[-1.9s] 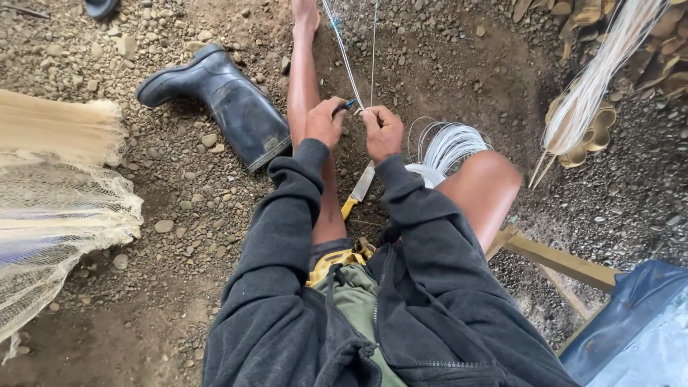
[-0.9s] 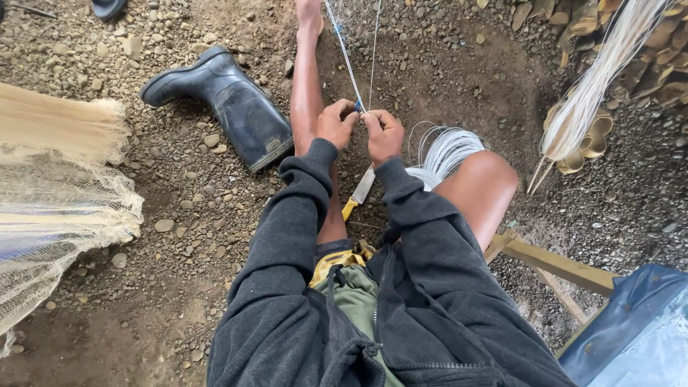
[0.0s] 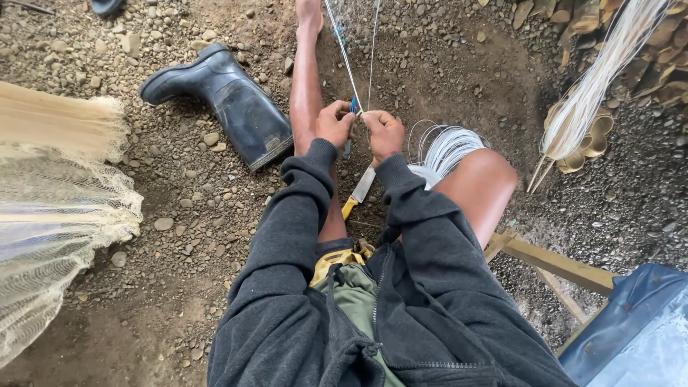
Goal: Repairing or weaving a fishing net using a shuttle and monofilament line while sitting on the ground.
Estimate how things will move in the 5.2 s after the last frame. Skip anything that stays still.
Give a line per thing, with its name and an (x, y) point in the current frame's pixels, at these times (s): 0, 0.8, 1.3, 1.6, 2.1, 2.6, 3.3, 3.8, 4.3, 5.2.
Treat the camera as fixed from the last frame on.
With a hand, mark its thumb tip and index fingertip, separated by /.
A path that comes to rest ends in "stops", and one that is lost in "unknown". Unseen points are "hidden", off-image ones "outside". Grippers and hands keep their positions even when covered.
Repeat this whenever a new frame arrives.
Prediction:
blue netting shuttle: (350, 116) (349, 118) (349, 118) (349, 113) (353, 111) (354, 111) (357, 103) (328, 104) (329, 124) (318, 182)
left hand: (353, 115)/(358, 109) (350, 98)/(348, 103) (350, 97)/(350, 101) (350, 99)/(353, 100) (355, 112)/(355, 107) (355, 109)/(356, 103) (361, 103)/(349, 78) (338, 105)/(349, 97) (351, 133)/(330, 77) (326, 179)/(325, 166)

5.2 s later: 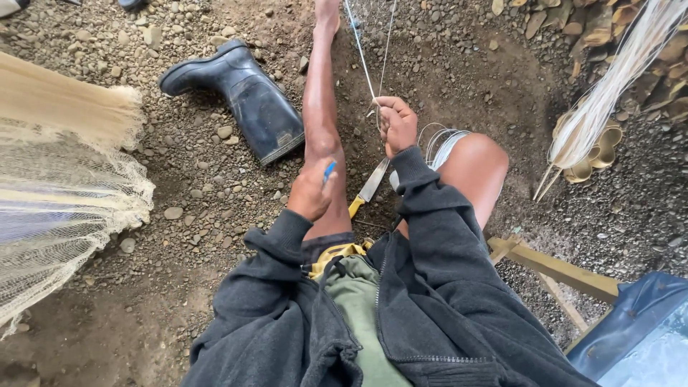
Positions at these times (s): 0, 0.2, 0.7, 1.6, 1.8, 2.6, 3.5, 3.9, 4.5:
blue netting shuttle: (327, 175) (352, 199) (364, 221) (339, 90) (351, 101) (347, 100) (285, 82) (330, 190) (367, 207)
left hand: (335, 173)/(335, 160) (358, 196)/(363, 189) (379, 206)/(388, 203) (336, 95)/(343, 81) (352, 101)/(356, 97) (353, 99)/(359, 90) (289, 85)/(295, 78) (340, 189)/(349, 183) (385, 194)/(396, 189)
right hand: (382, 107)/(376, 97) (380, 109)/(374, 100) (374, 106)/(374, 98) (385, 101)/(382, 99) (380, 100)/(380, 101) (372, 104)/(371, 103) (369, 110)/(367, 109) (371, 107)/(367, 103) (367, 108)/(363, 104)

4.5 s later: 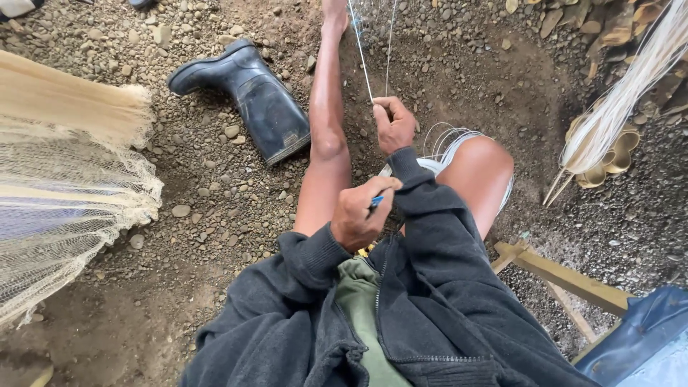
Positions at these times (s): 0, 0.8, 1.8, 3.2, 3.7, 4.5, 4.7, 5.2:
blue netting shuttle: (374, 203) (340, 92) (363, 90) (307, 150) (313, 197) (332, 212) (353, 223) (343, 219)
left hand: (393, 190)/(404, 186) (338, 96)/(343, 83) (354, 84)/(356, 79) (317, 152)/(317, 148) (328, 193)/(339, 189) (349, 205)/(360, 200) (359, 214)/(368, 205) (353, 211)/(364, 203)

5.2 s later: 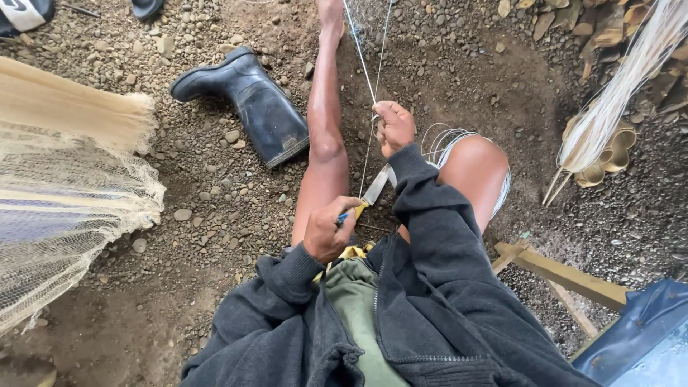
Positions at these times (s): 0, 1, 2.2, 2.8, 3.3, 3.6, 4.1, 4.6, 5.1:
blue netting shuttle: (341, 218) (408, 166) (324, 104) (379, 125) (297, 92) (305, 128) (320, 109) (352, 116) (355, 118)
white monofilament net line: (365, 71) (377, 78) (366, 78) (365, 79) (376, 85) stops
left hand: (351, 210)/(361, 202) (403, 172)/(402, 173) (314, 100)/(313, 95) (381, 132)/(381, 119) (302, 86)/(309, 85) (319, 141)/(314, 142) (324, 78)/(328, 93) (366, 126)/(359, 121) (353, 122)/(345, 80)
right hand: (376, 106)/(376, 106) (402, 104)/(389, 102) (400, 111)/(380, 104) (400, 112)/(381, 106) (391, 124)/(389, 107) (394, 124)/(391, 113) (394, 119)/(387, 118) (388, 121)/(387, 117) (417, 122)/(395, 115)

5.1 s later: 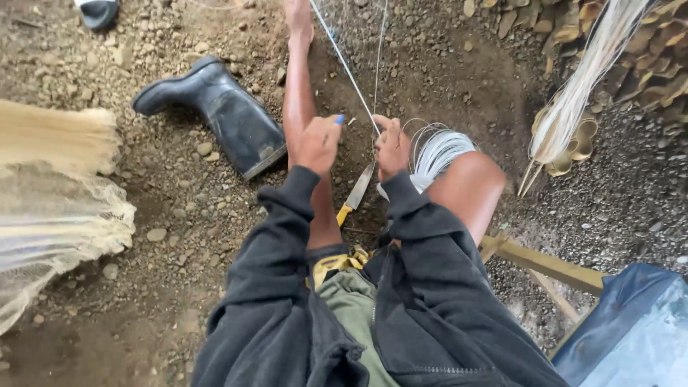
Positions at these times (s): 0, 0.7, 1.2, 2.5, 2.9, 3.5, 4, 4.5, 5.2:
blue netting shuttle: (337, 121) (368, 134) (355, 129) (236, 92) (361, 162) (374, 137) (327, 116) (373, 132) (311, 147)
left hand: (335, 125)/(323, 83) (376, 135)/(375, 128) (357, 133)/(360, 124) (264, 76)/(261, 83) (345, 154)/(340, 160) (375, 138)/(379, 130) (323, 116)/(318, 110) (373, 139)/(367, 115) (326, 153)/(326, 152)
right hand: (398, 121)/(376, 115) (391, 120)/(371, 109) (393, 121)/(372, 111) (385, 134)/(381, 135) (380, 129)/(379, 123) (406, 124)/(388, 113) (399, 124)/(384, 110) (393, 127)/(380, 113) (378, 137)/(375, 124)

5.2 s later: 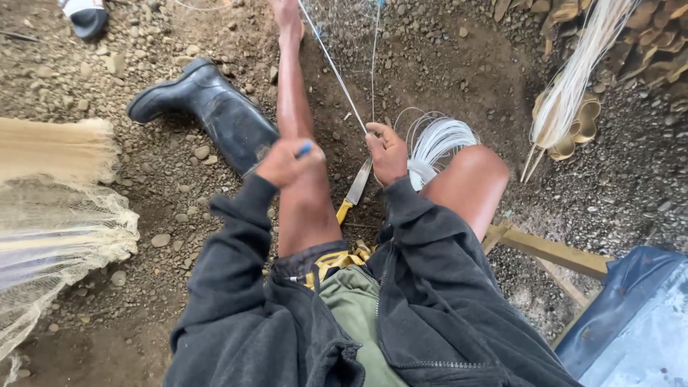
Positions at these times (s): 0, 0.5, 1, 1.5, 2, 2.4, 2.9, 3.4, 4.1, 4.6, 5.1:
blue netting shuttle: (302, 151) (249, 145) (340, 215) (375, 235) (360, 240) (359, 238) (349, 213) (387, 197) (356, 126) (332, 130) (359, 140)
white monofilament net line: (346, 92) (348, 99) (332, 97) (340, 100) (340, 102) (341, 103) (346, 100) (356, 93) (340, 94) (327, 101) (344, 104)
left hand: (317, 156)/(318, 154) (284, 146)/(284, 140) (342, 216)/(344, 206) (377, 229)/(377, 208) (361, 238)/(362, 215) (358, 234)/(360, 211) (364, 209)/(368, 197) (386, 199)/(397, 198) (361, 128)/(348, 117) (312, 124)/(312, 120) (358, 143)/(356, 130)
right hand: (369, 136)/(365, 124) (376, 135)/(372, 138) (366, 137)/(364, 138) (361, 133)/(356, 121) (360, 132)/(351, 127) (361, 131)/(353, 126) (354, 132)/(359, 117) (377, 128)/(375, 116) (388, 131)/(374, 123) (370, 136)/(359, 125) (380, 136)/(367, 123)

